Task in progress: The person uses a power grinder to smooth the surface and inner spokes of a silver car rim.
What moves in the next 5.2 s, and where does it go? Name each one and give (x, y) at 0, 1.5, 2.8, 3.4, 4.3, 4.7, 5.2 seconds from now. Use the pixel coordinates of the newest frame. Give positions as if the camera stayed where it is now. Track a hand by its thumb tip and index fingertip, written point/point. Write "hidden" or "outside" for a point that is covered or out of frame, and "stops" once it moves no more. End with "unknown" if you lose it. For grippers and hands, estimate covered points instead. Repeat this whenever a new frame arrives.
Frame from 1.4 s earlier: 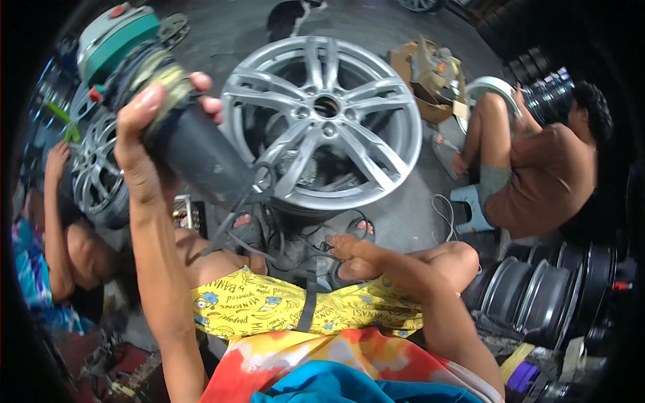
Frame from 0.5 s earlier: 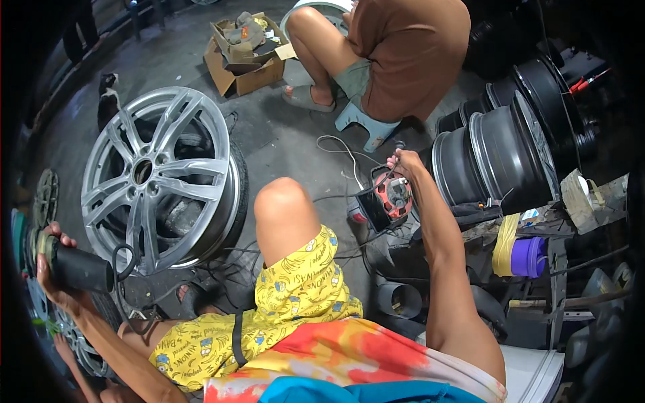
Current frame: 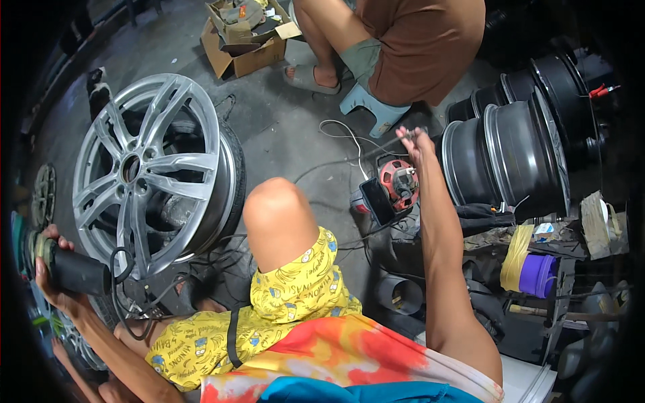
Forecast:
green and black angle grinder: (48, 262) (46, 262) (53, 258) (57, 272) (59, 267) (59, 271) (59, 273)
black power cord with plug: (411, 135) (349, 131) (349, 131) (349, 131) (349, 131) (347, 135) (387, 144)
white phone charger with cable: (405, 178) (401, 176) (406, 178) (397, 168) (361, 156) (358, 167) (358, 167)
left hand: (40, 257)/(50, 228) (33, 262)/(42, 226) (48, 269)/(53, 227) (52, 281)/(54, 236) (58, 285)/(61, 239) (60, 281)/(63, 251) (57, 291)/(59, 242)
right hand: (415, 126)/(410, 127) (403, 166)/(409, 177) (409, 171)/(407, 175) (403, 161)/(402, 168) (350, 143)/(353, 149) (348, 141)/(349, 143) (390, 140)/(385, 132)

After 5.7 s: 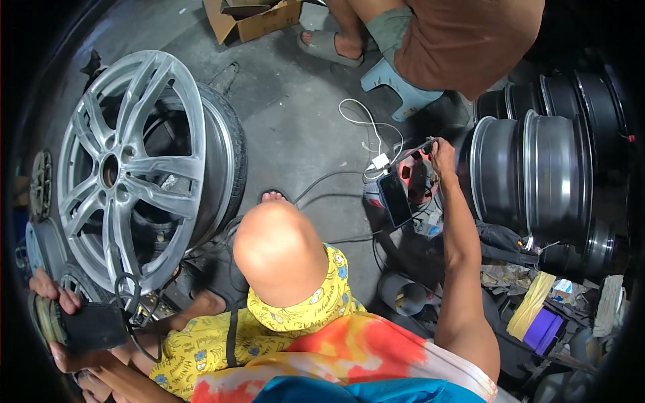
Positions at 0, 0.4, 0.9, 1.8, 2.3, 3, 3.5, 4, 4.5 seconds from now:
green and black angle grinder: (56, 320) (55, 322) (56, 320) (53, 314) (53, 312) (48, 302) (48, 322) (71, 252) (93, 203)
black power cord with plug: (427, 147) (422, 169) (422, 167) (424, 167) (425, 168) (419, 162) (437, 163) hidden hidden
left hand: (61, 343)/(47, 282) (56, 343)/(45, 282) (56, 337)/(46, 281) (54, 333)/(42, 273) unknown
right hand: (432, 138)/(434, 135) (436, 160)/(433, 160) (431, 160)/(433, 163) (430, 160)/(430, 158) (431, 162)/(430, 160) (421, 155)/(422, 152) (458, 147)/(457, 136) (139, 281)/(85, 206) (119, 256)/(100, 191)

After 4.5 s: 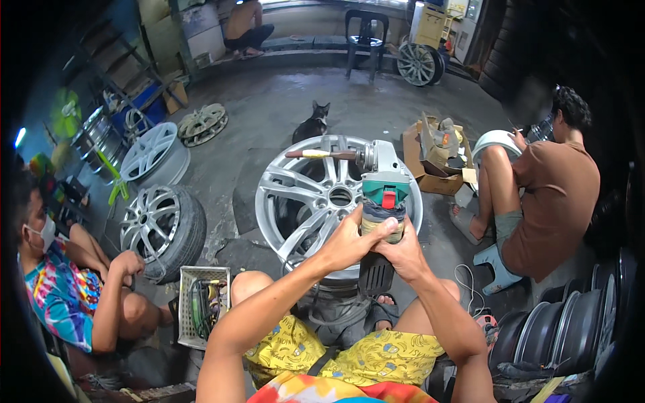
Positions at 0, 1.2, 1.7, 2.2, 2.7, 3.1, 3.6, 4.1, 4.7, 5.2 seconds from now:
green and black angle grinder: (383, 207) (473, 240) (483, 246) (535, 263) (538, 277) (534, 275) (517, 254) (512, 250) (500, 243) (502, 254)
silver double-spoke car rim: (338, 205) (338, 205) (338, 205) (338, 205) (338, 205) (338, 205) (338, 205) (339, 219) (353, 227) (343, 196)
black power cord with plug: hidden hidden hidden (414, 301) (364, 310) (363, 313) (383, 316) stops
left hand: (392, 220)/(386, 210) (470, 240)/(474, 238) (476, 234)/(477, 241) (415, 318)/(418, 297) (378, 317)/(371, 314) (366, 324)/(359, 316) (325, 280)/(327, 267) (313, 294)/(315, 287) (293, 196)/(305, 184) (329, 116)/(319, 124)
right hand: (366, 241)/(379, 205) (451, 252)/(472, 235) (465, 255)/(486, 238) (516, 250)/(542, 256) (527, 262)/(540, 262) (523, 259)/(538, 259) (500, 246)/(527, 243) (493, 245)/(514, 240) (481, 246)/(508, 232) (485, 255)/(507, 243)

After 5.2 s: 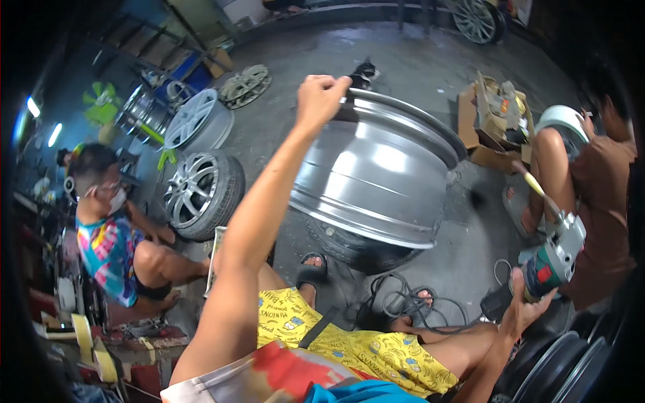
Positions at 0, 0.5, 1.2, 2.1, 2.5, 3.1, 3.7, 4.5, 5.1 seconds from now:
green and black angle grinder: (539, 274) (548, 257) (527, 265) (466, 218) (480, 223) (491, 233) (468, 236) (407, 198) (403, 196)
silver double-spoke car rim: (375, 166) (380, 169) (357, 215) (354, 234) (361, 224) (377, 177) (369, 163) stops
left hand: (347, 79)/(340, 88) (343, 91)/(309, 108) (282, 212)/(280, 193) (273, 207)/(274, 214) (275, 180)/(275, 187) (361, 117)/(340, 121) (317, 92)/(299, 109) stops
right hand: (520, 270)/(549, 262) (528, 257)/(543, 249) (515, 261)/(527, 251) (465, 206)/(455, 212) (482, 206)/(476, 207) (491, 223)/(483, 217) (452, 231)/(465, 222) (389, 205)/(414, 186) (385, 204)/(411, 184)

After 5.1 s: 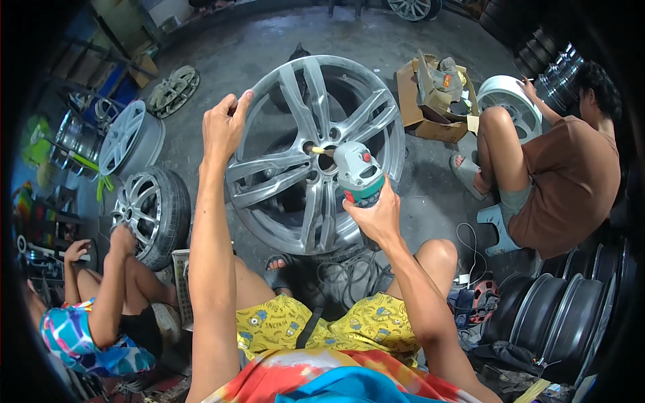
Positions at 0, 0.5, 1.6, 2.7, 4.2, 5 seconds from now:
green and black angle grinder: (363, 185) (359, 185) (356, 184) (341, 177) (354, 183) (355, 184)
right hand: (346, 197)/(369, 172) (344, 198)/(365, 174) (343, 195)/(365, 171) (329, 188)/(355, 167) (340, 195)/(361, 173) (339, 197)/(361, 176)

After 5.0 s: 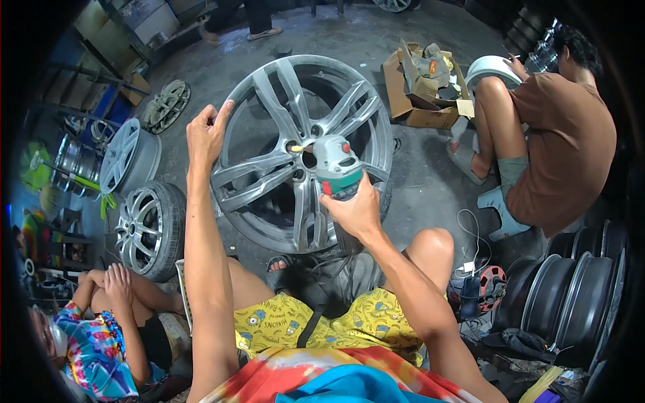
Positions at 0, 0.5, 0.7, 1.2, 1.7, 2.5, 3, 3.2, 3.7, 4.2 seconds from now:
green and black angle grinder: (341, 178) (359, 204) (347, 201) (331, 201) (345, 208) (345, 211) (344, 213) (342, 217) (321, 213) (308, 196)
silver double-spoke car rim: (304, 155) (303, 155) (307, 155) (312, 155) (308, 159) (307, 157) (305, 157) (304, 157) (289, 149) (270, 138)
left hand: (231, 100)/(213, 124) (229, 98)/(213, 121) (234, 98)/(217, 122) (231, 97)/(214, 119) (239, 98)/(221, 123) (235, 97)/(217, 123) (235, 96)/(217, 122) (234, 97)/(217, 123) (194, 102)/(197, 94) (184, 99)/(188, 87)
right hand: (325, 193)/(346, 170) (347, 221)/(364, 192) (338, 215)/(354, 190) (323, 220)/(350, 193) (331, 222)/(354, 197) (328, 223)/(350, 203) (328, 224)/(350, 203) (326, 227)/(348, 206) (307, 225)/(336, 205) (301, 220)/(333, 198)

